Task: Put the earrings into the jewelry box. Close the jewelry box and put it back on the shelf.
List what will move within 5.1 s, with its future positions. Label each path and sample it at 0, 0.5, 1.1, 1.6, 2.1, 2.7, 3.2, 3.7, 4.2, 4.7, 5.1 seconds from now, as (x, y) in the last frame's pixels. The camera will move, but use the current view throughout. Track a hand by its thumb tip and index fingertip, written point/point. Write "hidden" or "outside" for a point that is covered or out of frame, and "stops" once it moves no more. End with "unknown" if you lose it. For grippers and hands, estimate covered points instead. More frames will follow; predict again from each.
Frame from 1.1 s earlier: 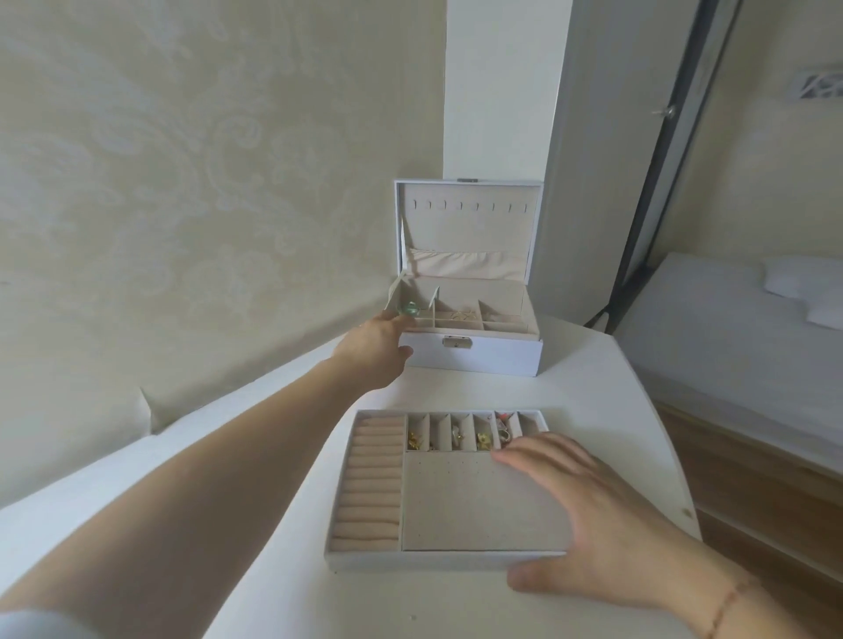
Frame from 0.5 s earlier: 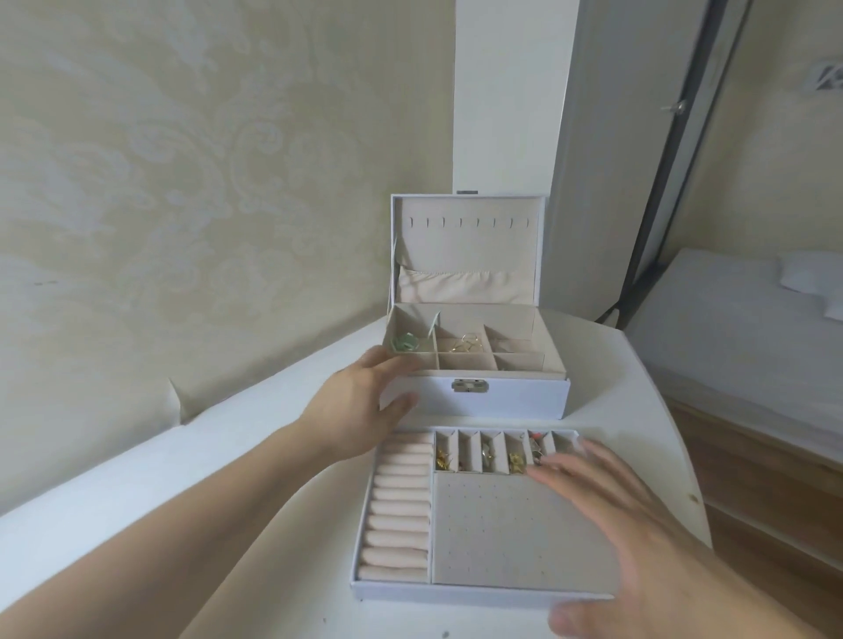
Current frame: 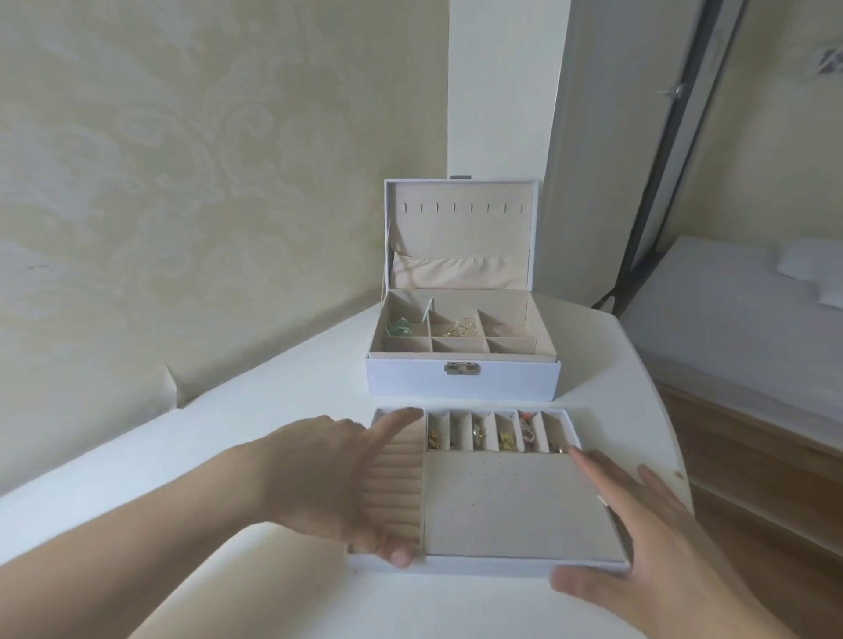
white jewelry box with metal clasp: (461, 327) (461, 327) (461, 327) (461, 327) (461, 327) (461, 327) (462, 323) (459, 328) (463, 332) (522, 226) outside
jewelry organizer tray with earrings: (485, 490) (493, 496) (475, 309) (472, 315) (465, 318) (463, 331) (463, 331) hidden hidden hidden hidden
left hand: (416, 566)/(428, 412) (408, 596)/(423, 419) (417, 346)/(400, 305) (418, 347)/(398, 293) (410, 350)/(391, 295) (431, 318)/(410, 323) (342, 222)/(394, 243) (393, 318)/(401, 302) (432, 354)/(411, 319) (484, 290)/(444, 246) outside

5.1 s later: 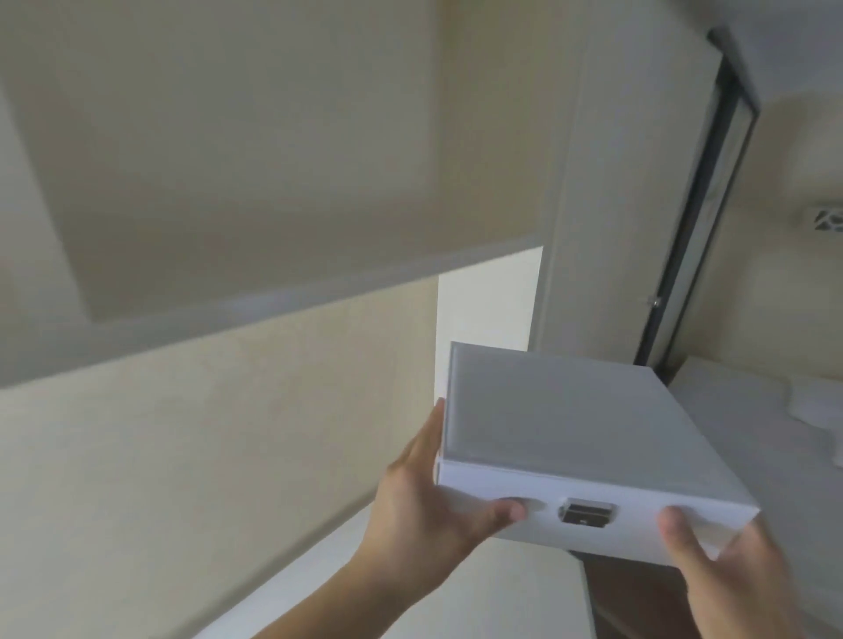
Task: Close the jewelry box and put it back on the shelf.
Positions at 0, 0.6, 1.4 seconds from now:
white jewelry box with metal clasp: (577, 451) (566, 131) (288, 178)
left hand: (526, 502)/(482, 397) (500, 187)/outside (277, 282)/(289, 190)
right hand: (676, 538)/(672, 473) (682, 154)/(653, 159) (403, 165)/(437, 135)

